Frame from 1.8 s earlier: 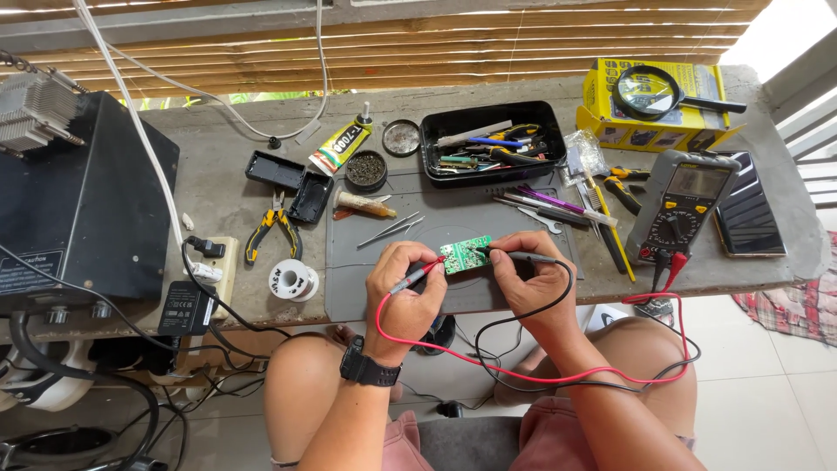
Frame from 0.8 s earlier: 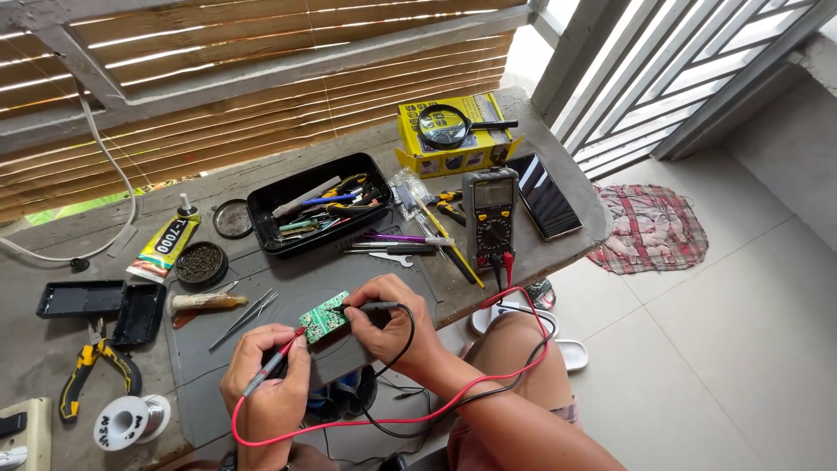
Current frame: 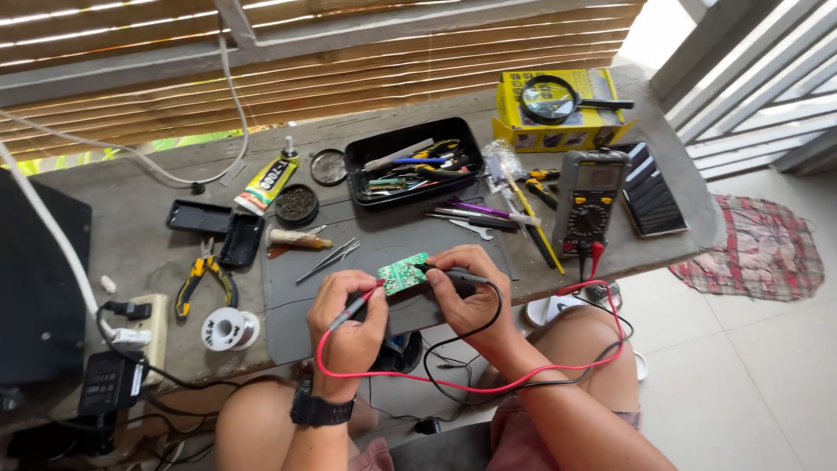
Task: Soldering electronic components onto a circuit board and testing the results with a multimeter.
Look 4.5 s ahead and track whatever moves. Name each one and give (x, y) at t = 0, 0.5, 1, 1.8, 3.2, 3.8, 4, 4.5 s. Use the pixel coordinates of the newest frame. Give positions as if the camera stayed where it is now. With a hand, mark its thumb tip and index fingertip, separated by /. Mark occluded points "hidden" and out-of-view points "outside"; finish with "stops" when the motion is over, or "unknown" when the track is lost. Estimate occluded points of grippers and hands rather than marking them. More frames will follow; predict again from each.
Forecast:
small green circuit board: (403, 273) (418, 272) (418, 272) (418, 272) (395, 271) (401, 285) (406, 293) (399, 284)
red multimeter probe: (353, 307) (423, 337) (453, 348) (457, 349) (314, 313) (365, 329) (371, 334) (356, 315)
black multimeter probe: (458, 273) (687, 246) (613, 229) (608, 229) (445, 260) (457, 281) (460, 291) (464, 275)
left hand: (379, 286)/(373, 290) (446, 313)/(439, 315) (477, 326)/(474, 326) (484, 332)/(476, 328) (332, 280)/(344, 266) (377, 305)/(388, 304) (379, 315)/(390, 315) (373, 295)/(376, 281)
right hand: (431, 267)/(438, 269) (678, 221)/(657, 220) (581, 214)/(590, 226) (588, 208)/(591, 228) (430, 269)/(423, 247) (442, 286)/(433, 280) (448, 296)/(439, 298) (443, 276)/(439, 277)

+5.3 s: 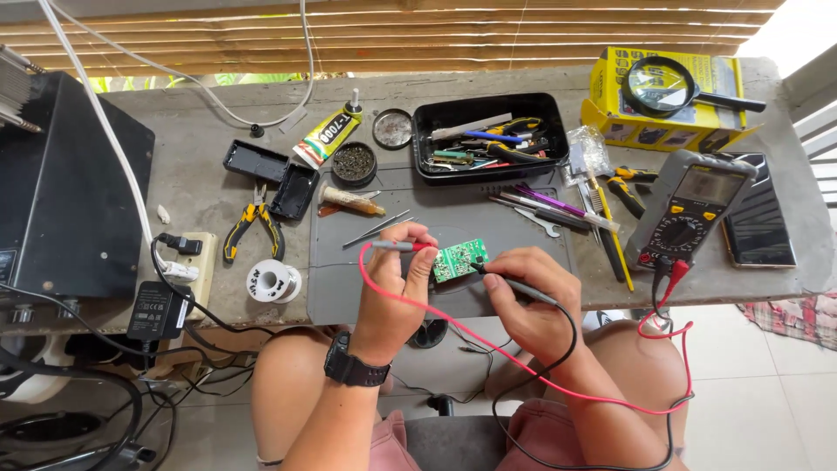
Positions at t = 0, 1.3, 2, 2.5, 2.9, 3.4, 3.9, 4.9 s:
small green circuit board: (459, 259) (475, 260) (482, 258) (481, 260) (482, 260) (479, 260) stops
left hand: (429, 248)/(424, 235) (445, 246)/(445, 248) (437, 250)/(437, 249) (433, 250)/(432, 247) (435, 248)/(434, 248) stops

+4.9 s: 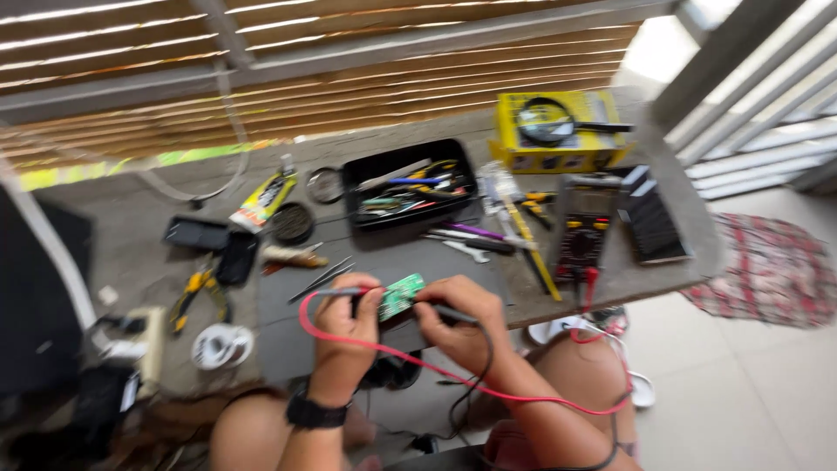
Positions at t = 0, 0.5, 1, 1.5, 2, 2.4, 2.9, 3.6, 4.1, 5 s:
black multimeter probe: (451, 313) (448, 311) (448, 310) (444, 317) (446, 317) (444, 313) (421, 314) (430, 306) (430, 305) (463, 294)
right hand: (420, 304)/(416, 301) (423, 302)/(417, 298) (420, 301)/(415, 299) (419, 305)/(412, 303) (421, 308)/(417, 306) (419, 304)/(416, 303) (400, 303)/(402, 301) (412, 303)/(411, 305) (412, 303)/(410, 306) (430, 295)/(429, 289)

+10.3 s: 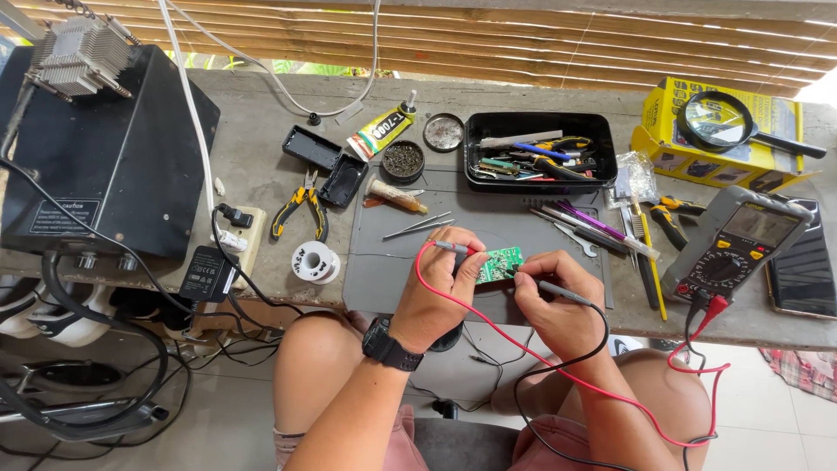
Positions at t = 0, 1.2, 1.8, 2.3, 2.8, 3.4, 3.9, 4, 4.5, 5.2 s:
red multimeter probe: (452, 246) (435, 240) stops
black multimeter probe: (558, 290) (536, 297) stops
left hand: (482, 250)/(482, 251) (462, 244)/(464, 246) (466, 245)/(469, 249) stops
right hand: (522, 275)/(523, 270) (502, 276)/(504, 276) stops

